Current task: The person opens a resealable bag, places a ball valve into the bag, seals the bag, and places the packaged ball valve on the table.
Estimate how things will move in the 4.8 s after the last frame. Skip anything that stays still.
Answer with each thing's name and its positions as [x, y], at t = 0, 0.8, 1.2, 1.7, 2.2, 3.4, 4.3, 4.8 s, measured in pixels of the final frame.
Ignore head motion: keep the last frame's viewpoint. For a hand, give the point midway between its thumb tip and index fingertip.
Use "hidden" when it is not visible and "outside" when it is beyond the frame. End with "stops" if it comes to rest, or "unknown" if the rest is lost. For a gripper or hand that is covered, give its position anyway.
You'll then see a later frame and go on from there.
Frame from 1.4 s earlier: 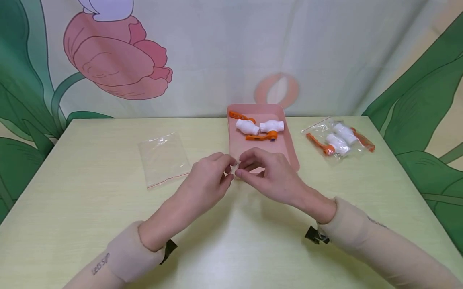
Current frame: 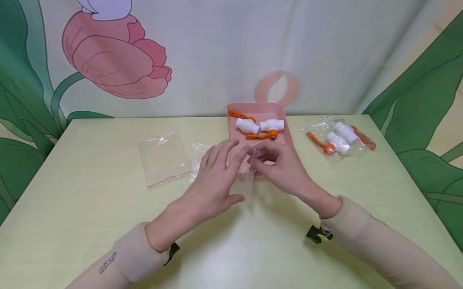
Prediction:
clear resealable bag: [228, 167] [235, 169] [235, 169] [233, 168] [234, 166] stops
left hand: [240, 171] [237, 169] [236, 168] [236, 168] [236, 167] [235, 166] [223, 160] [235, 162]

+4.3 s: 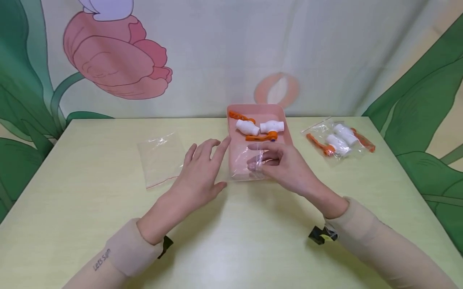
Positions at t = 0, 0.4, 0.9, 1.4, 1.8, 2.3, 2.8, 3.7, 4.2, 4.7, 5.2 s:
white ball valve with orange handle: [271, 129] [271, 129] [271, 129] [271, 129] [270, 129] [270, 129] [270, 130] [268, 124] [263, 122] [264, 122] [269, 120]
left hand: [223, 161] [235, 163] [233, 163] [230, 163] [231, 164] [231, 164] [230, 167] [229, 167] stops
right hand: [244, 156] [241, 158] [249, 156] [264, 132] [266, 127] [267, 126] [267, 127] [265, 123] [260, 119] [260, 119] [266, 117]

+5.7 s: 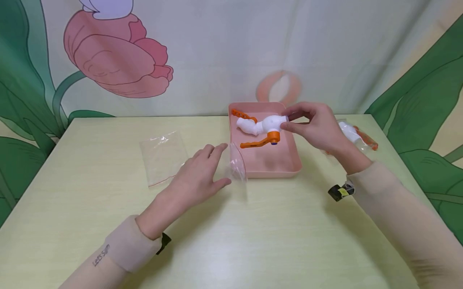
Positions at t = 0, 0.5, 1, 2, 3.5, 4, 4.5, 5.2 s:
white ball valve with orange handle: [272, 128] [271, 136] [259, 147] [251, 149] [244, 158] [242, 161] [240, 162] [240, 164]
left hand: [223, 161] [222, 160] [227, 161] [228, 159] [238, 162] [242, 162] [245, 160] [245, 159]
right hand: [271, 123] [271, 130] [260, 141] [254, 144] [244, 151] [241, 155] [241, 156] [239, 158]

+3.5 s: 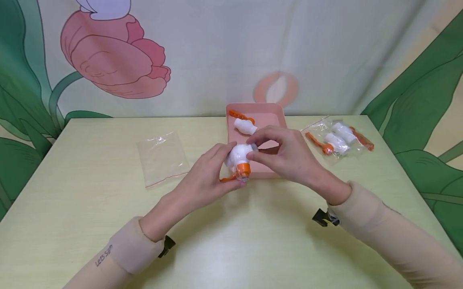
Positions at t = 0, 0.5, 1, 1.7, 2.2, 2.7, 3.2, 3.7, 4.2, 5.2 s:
clear resealable bag: [231, 164] [233, 165] [235, 165] [236, 165] [235, 164] [234, 163] [240, 176] [242, 176] [241, 168] [236, 161]
white ball valve with orange handle: [241, 158] [240, 162] [238, 163] [237, 165] [236, 164] [234, 163] [242, 170] [242, 169] [242, 165] [233, 158]
left hand: [235, 162] [239, 163] [242, 161] [242, 159] [242, 157] [239, 154] [233, 146] [230, 146] [229, 142] [221, 133]
right hand: [241, 151] [239, 155] [238, 156] [237, 159] [234, 163] [236, 158] [243, 151] [247, 150] [250, 149] [253, 152]

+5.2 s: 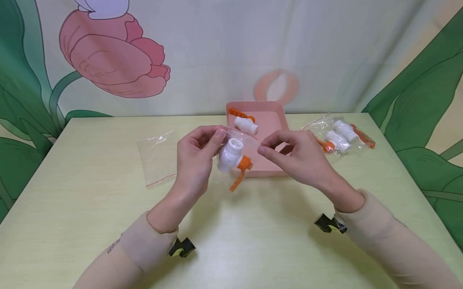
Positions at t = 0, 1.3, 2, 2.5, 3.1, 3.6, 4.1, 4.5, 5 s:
clear resealable bag: [236, 160] [242, 157] [246, 159] [251, 161] [249, 164] [251, 163] [254, 165] [252, 171] [251, 164]
white ball valve with orange handle: [233, 157] [240, 154] [245, 159] [249, 160] [246, 163] [249, 163] [251, 166] [249, 171] [248, 166]
left hand: [221, 132] [224, 131] [229, 133] [237, 139] [237, 138] [240, 140] [247, 143] [246, 147] [243, 147]
right hand: [253, 151] [254, 142] [252, 143] [255, 141] [250, 143] [249, 143] [249, 146] stops

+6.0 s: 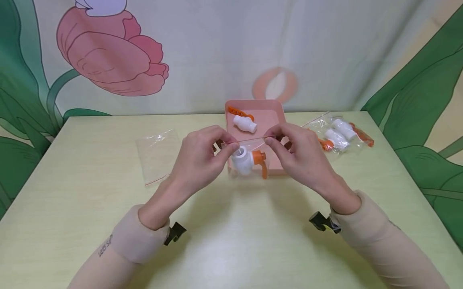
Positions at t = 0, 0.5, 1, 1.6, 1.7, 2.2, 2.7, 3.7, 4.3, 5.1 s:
clear resealable bag: [249, 160] [249, 160] [251, 154] [250, 154] [250, 150] [254, 147] [254, 147] [279, 155] [305, 157] [325, 165]
white ball valve with orange handle: [245, 161] [246, 161] [246, 155] [246, 155] [245, 151] [249, 147] [254, 149] [280, 157] [305, 161] [325, 167]
left hand: [231, 146] [228, 150] [229, 147] [226, 142] [224, 140] [225, 138] [229, 140] [230, 152] [216, 176] [199, 171]
right hand: [257, 142] [260, 143] [262, 136] [260, 137] [255, 139] [244, 147] [245, 149] [270, 155] [293, 158] [309, 165]

